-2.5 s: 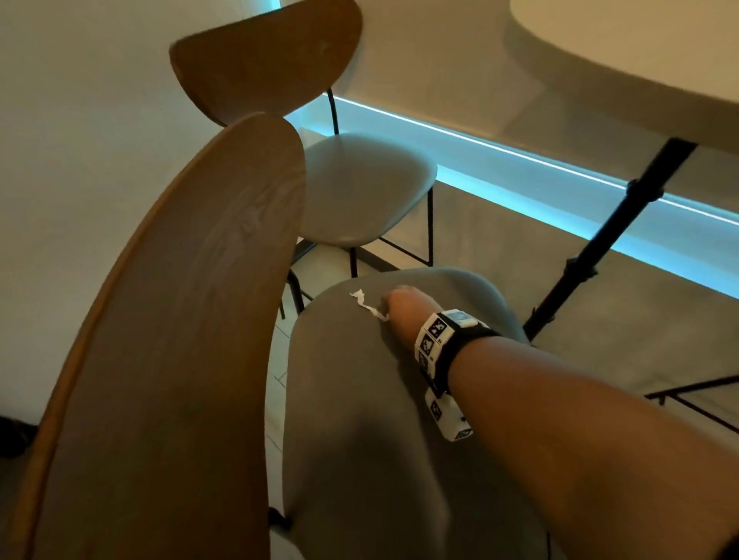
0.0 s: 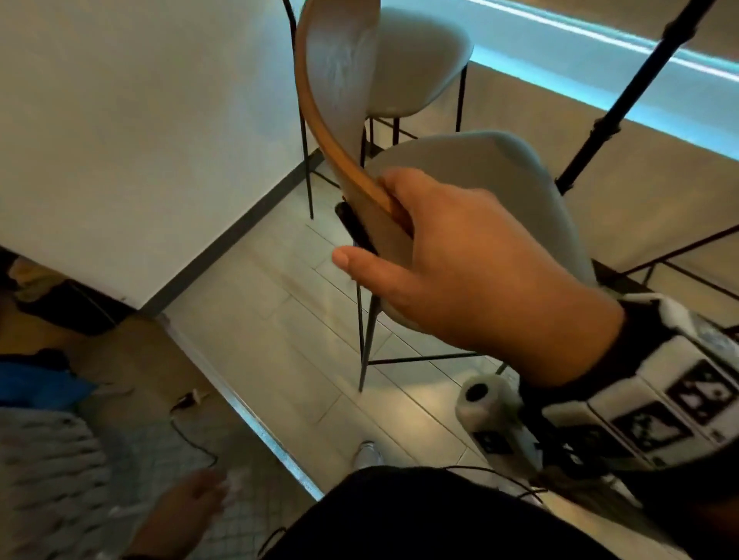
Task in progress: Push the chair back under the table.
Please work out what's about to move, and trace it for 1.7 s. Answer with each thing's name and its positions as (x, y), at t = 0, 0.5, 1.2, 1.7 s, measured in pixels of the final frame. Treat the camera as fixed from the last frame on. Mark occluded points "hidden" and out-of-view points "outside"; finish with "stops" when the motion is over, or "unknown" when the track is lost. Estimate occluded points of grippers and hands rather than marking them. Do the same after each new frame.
wooden-backed chair with grey seat: hidden (406, 218) (487, 215) (511, 212)

